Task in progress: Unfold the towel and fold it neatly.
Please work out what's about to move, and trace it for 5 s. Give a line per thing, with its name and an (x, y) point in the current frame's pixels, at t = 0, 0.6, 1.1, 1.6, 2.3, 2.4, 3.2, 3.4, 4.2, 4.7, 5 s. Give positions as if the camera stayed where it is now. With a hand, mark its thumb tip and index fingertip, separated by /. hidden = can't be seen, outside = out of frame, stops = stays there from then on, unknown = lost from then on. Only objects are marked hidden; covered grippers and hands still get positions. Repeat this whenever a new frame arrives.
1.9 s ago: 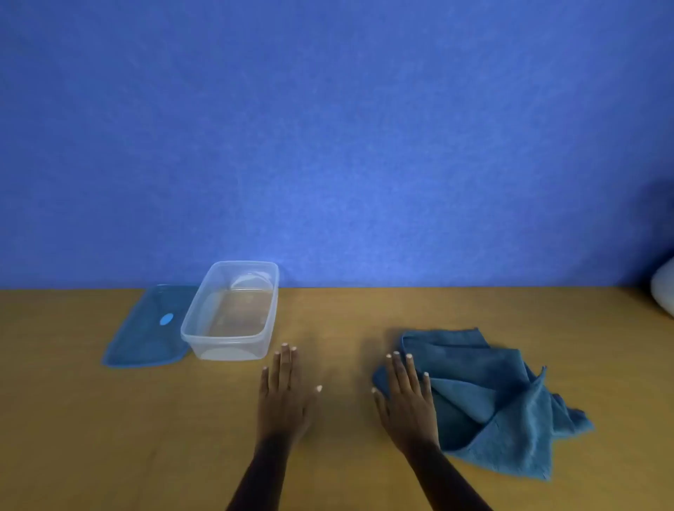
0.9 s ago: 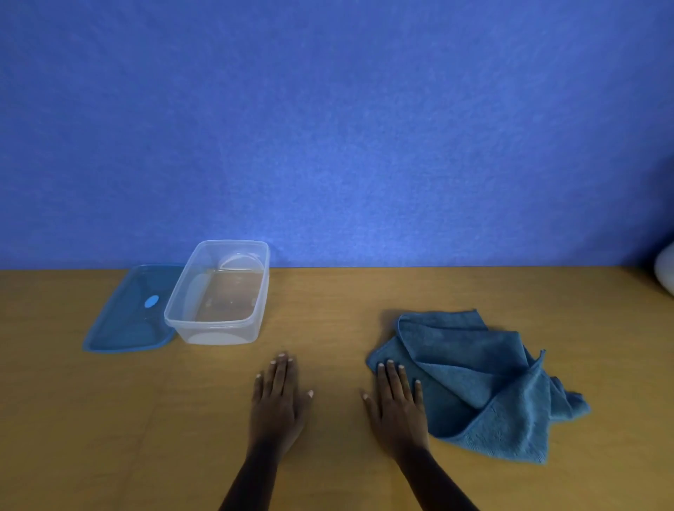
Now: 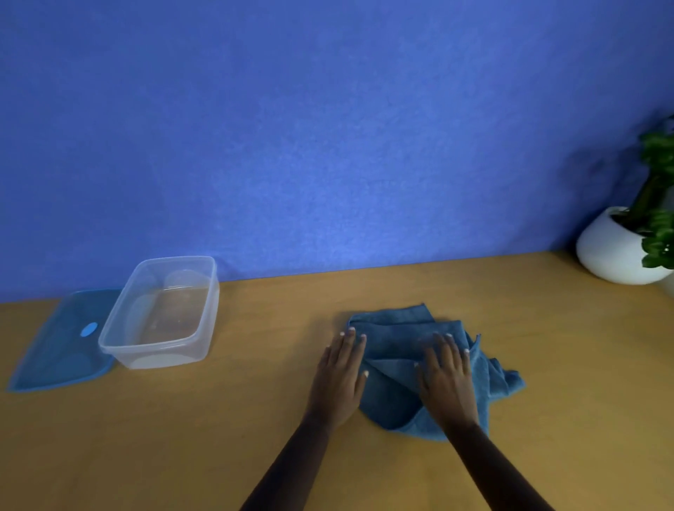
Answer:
blue towel: (418, 371) (419, 371) (411, 352) (388, 326) (376, 320) (373, 310) (332, 354) (328, 347) (340, 342) (335, 328) (316, 368)
left hand: (367, 385)/(362, 349) (383, 387)/(379, 353) (403, 356)/(380, 311) (387, 296)/(389, 290) (277, 221)/(326, 233) (248, 211)/(285, 211) (336, 248)/(334, 245) (336, 244)/(338, 238) (281, 239)/(259, 268) (272, 237)/(272, 254) (330, 218)/(334, 228)
right hand: (420, 363)/(425, 351) (468, 376)/(488, 357) (458, 326)/(450, 306) (361, 281)/(356, 253) (401, 243)/(403, 244) (397, 239)/(401, 240) (395, 236)/(395, 228) (370, 248)/(362, 260) (372, 185)/(372, 163) (415, 176)/(398, 162) (313, 246)/(314, 226)

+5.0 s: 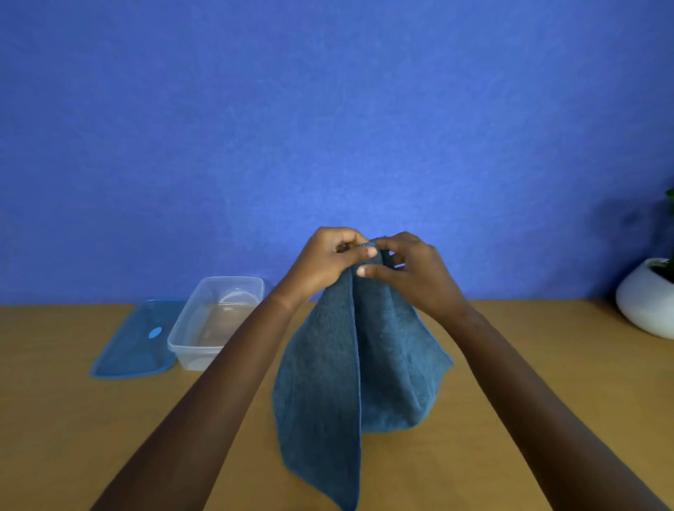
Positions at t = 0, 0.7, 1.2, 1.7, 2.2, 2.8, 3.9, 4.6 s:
blue towel: (356, 363) (417, 313) (440, 341) (379, 338) (377, 383) (381, 381) (368, 282) (355, 302)
left hand: (372, 248)/(374, 256) (318, 296)/(313, 303) (318, 304)/(305, 320) (275, 282)/(281, 289) (344, 281)/(342, 292) (339, 279)/(331, 295) (264, 208)/(269, 194) (232, 174)/(238, 192)
right hand: (356, 269)/(358, 253) (481, 173)/(483, 166) (457, 187)/(465, 178) (445, 228)/(435, 217) (359, 283)/(351, 279) (369, 282)/(360, 280) (495, 190)/(491, 188) (491, 174)/(490, 178)

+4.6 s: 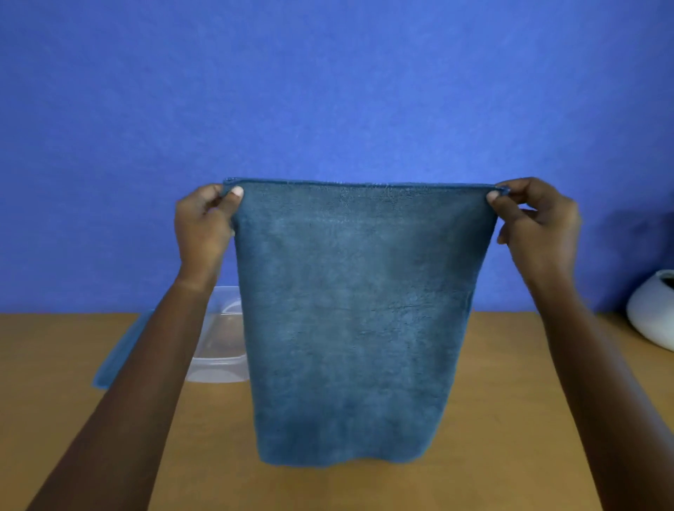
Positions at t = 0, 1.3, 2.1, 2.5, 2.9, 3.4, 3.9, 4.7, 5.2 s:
blue towel: (356, 316) (356, 249) (357, 409) (355, 418) (354, 406) (355, 393) stops
left hand: (235, 187)/(239, 205) (272, 191)/(271, 196) (261, 425)/(262, 420) (275, 401)/(272, 398) (284, 356)/(284, 363) (286, 334)/(287, 336) (303, 370)/(283, 351) (297, 378)/(284, 355) (281, 365)/(280, 372)
right hand: (494, 187)/(492, 192) (450, 196)/(449, 194) (460, 395)/(457, 396) (435, 386)/(435, 389) (420, 369)/(418, 373) (421, 347)/(419, 348) (427, 368)/(427, 381) (411, 360)/(412, 358) (420, 381)/(420, 389)

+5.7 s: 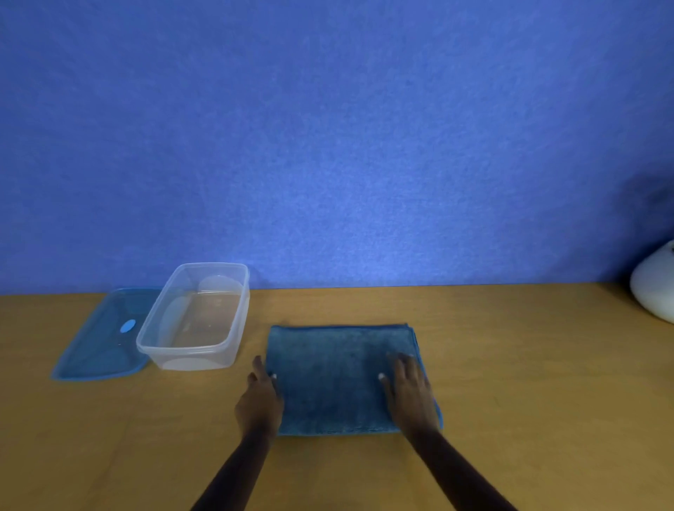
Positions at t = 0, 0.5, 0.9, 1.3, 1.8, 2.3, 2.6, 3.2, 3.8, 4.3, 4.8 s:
blue towel: (345, 379) (345, 379) (343, 382) (345, 381) (320, 381) (302, 382) (302, 383) (300, 380) (300, 380) (302, 384) (360, 362)
left hand: (272, 372)/(256, 355) (273, 395)/(258, 371) (361, 428)/(340, 388) (346, 399)/(320, 360) (303, 388)/(294, 365) (271, 346)/(287, 358) (270, 357)/(273, 344) (279, 362)/(270, 330) (290, 367)/(282, 374) (270, 365)/(259, 377) (332, 335)/(320, 343)
right hand: (382, 374)/(390, 354) (399, 394)/(423, 371) (417, 388)/(432, 387) (407, 379)/(412, 388) (324, 349)/(332, 325) (260, 389)/(264, 367) (255, 409)/(258, 394) (301, 403)/(294, 396) (305, 397)/(323, 362) (333, 377)/(343, 362) (394, 356)/(395, 342)

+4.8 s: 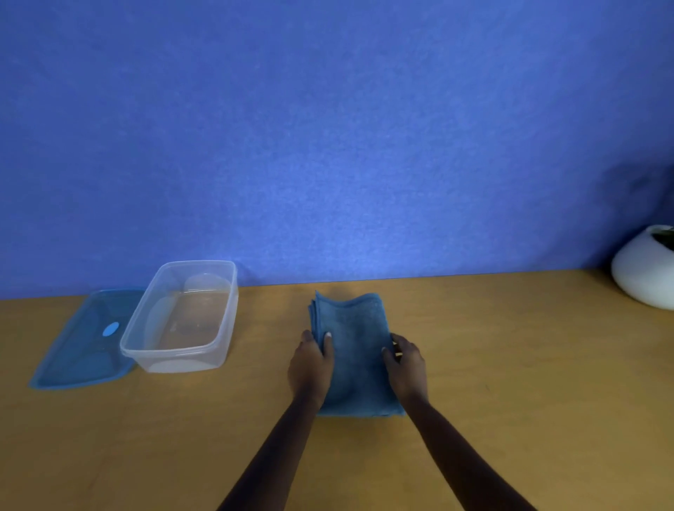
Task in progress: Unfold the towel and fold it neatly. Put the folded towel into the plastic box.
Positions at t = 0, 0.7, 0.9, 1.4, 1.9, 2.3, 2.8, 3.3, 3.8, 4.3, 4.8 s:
blue towel: (355, 356) (444, 371) stops
clear plastic box: (184, 317) (184, 317) (184, 317) (184, 317) (184, 317) (184, 317) (184, 317) (211, 313) (314, 316) (334, 343) (334, 349)
left hand: (326, 330)/(313, 338) (418, 357)/(403, 354) (417, 362)/(398, 360) (391, 410)/(381, 385) (288, 369)/(276, 373) (181, 338)/(164, 327) (125, 333)/(146, 330) (162, 336)/(170, 332) (272, 342)/(277, 334) (296, 373)/(296, 362) (299, 380)/(281, 371)
right hand: (388, 349)/(388, 334) (483, 362)/(481, 351) (488, 369)/(487, 356) (426, 384)/(428, 378) (322, 380)/(324, 354) (252, 351)/(262, 329) (227, 328)/(238, 330) (242, 337)/(240, 334) (355, 337)/(344, 333) (381, 365)/(371, 362) (382, 374)/(366, 371)

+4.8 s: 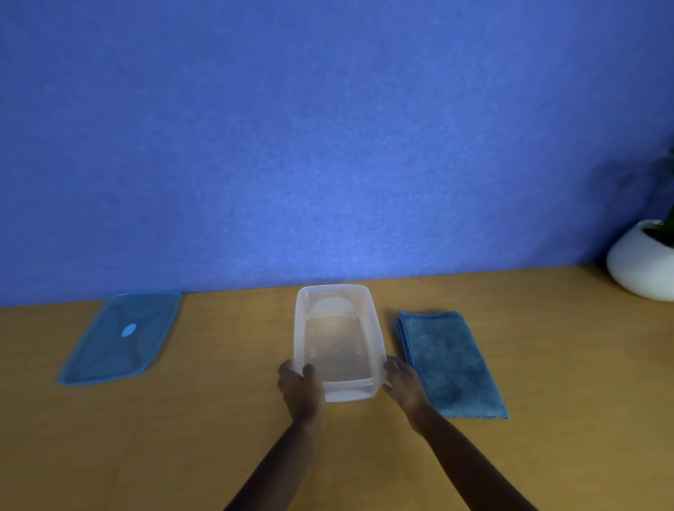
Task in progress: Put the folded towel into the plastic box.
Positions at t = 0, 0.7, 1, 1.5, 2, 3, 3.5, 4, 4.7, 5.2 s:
blue towel: (448, 361) (448, 361) (444, 362) (454, 339) (378, 302) (337, 331) (340, 337) (338, 343) (333, 342) (333, 342)
left hand: (306, 371)/(289, 364) (448, 383)/(428, 343) (418, 374)/(403, 361) (430, 331)/(430, 341) (345, 290)/(348, 302) (306, 329)/(303, 296) (330, 364)/(326, 308) (316, 354)/(319, 318) (318, 319)/(316, 282) (202, 339)/(190, 316)
right hand: (385, 364)/(369, 362) (459, 352)/(456, 351) (474, 363)/(484, 358) (484, 335)/(485, 332) (408, 294)/(415, 291) (354, 332)/(362, 302) (351, 351)/(353, 298) (355, 365)/(350, 309) (318, 322)/(316, 291) (238, 356)/(243, 327)

